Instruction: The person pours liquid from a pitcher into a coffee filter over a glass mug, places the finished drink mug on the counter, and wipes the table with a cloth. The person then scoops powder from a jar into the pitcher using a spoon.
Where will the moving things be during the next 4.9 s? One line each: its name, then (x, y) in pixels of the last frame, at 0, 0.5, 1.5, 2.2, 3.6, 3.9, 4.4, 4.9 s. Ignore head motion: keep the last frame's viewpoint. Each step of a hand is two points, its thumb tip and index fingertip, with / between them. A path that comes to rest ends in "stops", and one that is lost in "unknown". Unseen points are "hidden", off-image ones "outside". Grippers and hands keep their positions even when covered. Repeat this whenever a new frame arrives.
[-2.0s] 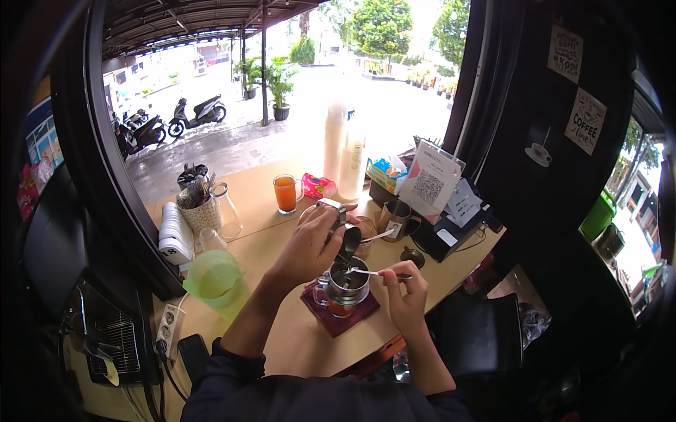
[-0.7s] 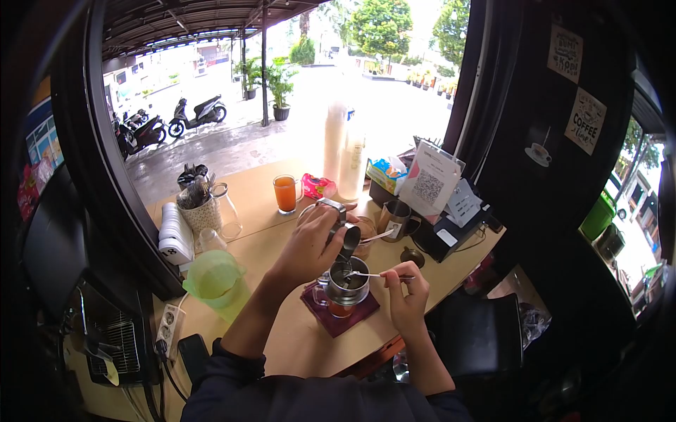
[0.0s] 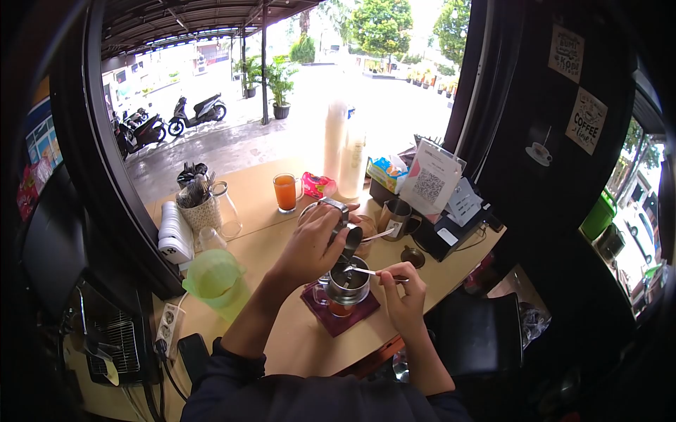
left hand: (340, 231)/(347, 221) (340, 232)/(347, 222) (346, 232)/(350, 221) (354, 234)/(356, 222) (355, 240)/(356, 225) (354, 239)/(355, 225) (351, 241)/(352, 227) (329, 227)/(339, 213)

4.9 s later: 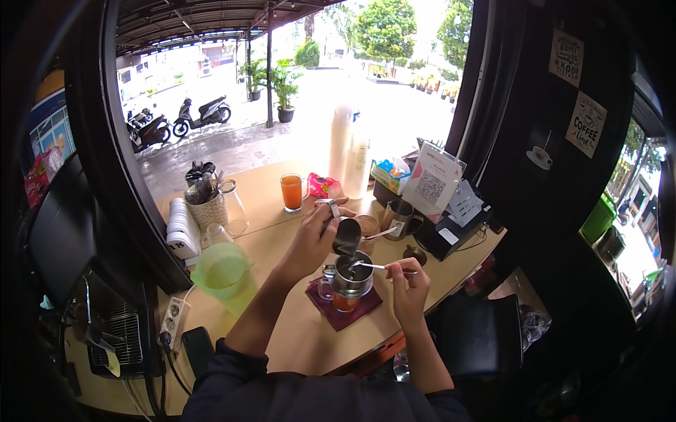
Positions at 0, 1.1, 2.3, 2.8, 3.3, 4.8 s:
small steel pitcher: (345, 233) (304, 257) stops
metal spoon: (378, 267) (376, 289) (386, 296) stops
steel coffee filter: (353, 273) (353, 273) (353, 273) (353, 270) (356, 264) (394, 246)
left hand: (336, 221)/(346, 209) (285, 248)/(289, 238) (331, 290)/(324, 271) (347, 306)/(332, 292) (347, 307)/(331, 296) (347, 308)/(338, 281)
right hand: (391, 266)/(389, 268) (388, 284)/(389, 285) (391, 286)/(394, 284) (346, 289)/(363, 241) (348, 282)/(365, 239) (379, 257)/(410, 225)

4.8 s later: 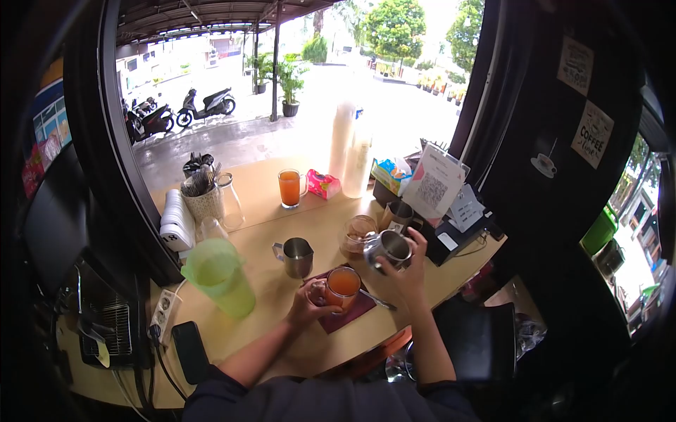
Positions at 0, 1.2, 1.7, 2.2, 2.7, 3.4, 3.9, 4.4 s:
steel coffee filter: (391, 250) (417, 253) stops
glass mug of orange drink: (340, 289) (341, 290) (341, 290) (343, 290) (346, 287) (342, 228) (323, 208) (311, 213)
left hand: (340, 310)/(331, 282) (340, 310)/(331, 283) (328, 297)/(320, 280) (318, 286)/(320, 286) (314, 286)/(316, 280) (298, 233)/(300, 218) (293, 205)/(293, 198) (297, 205)/(290, 202)
right hand: (375, 261)/(409, 229) (407, 258)/(432, 242) (386, 279)/(399, 262) (331, 307)/(346, 268) (329, 302)/(347, 267) (327, 236)/(348, 205) (308, 210)/(328, 187) (297, 212)/(314, 194)

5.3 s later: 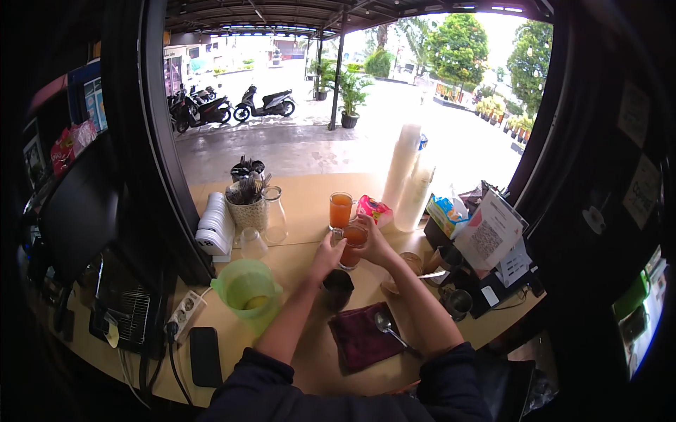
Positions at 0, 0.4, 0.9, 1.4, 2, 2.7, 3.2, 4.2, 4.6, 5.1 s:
glass mug of orange drink: (353, 244) (350, 246) (342, 244) (337, 238) (327, 227) (321, 221) (320, 217) stops
left hand: (345, 239)/(331, 230) (347, 247)/(337, 229) (347, 249)/(327, 225) (348, 254)/(326, 230) (340, 250)/(319, 234) (336, 255)/(322, 242) (336, 257)/(322, 243) (334, 256)/(327, 249) stops
right hand: (350, 245)/(365, 212) (346, 247)/(352, 215) (338, 240)/(359, 209) (342, 246)/(338, 224) (323, 232)/(332, 209) (313, 223)/(327, 204) (310, 216)/(327, 199) (355, 207)/(346, 187) (357, 209)/(347, 192) (354, 214)/(353, 196)

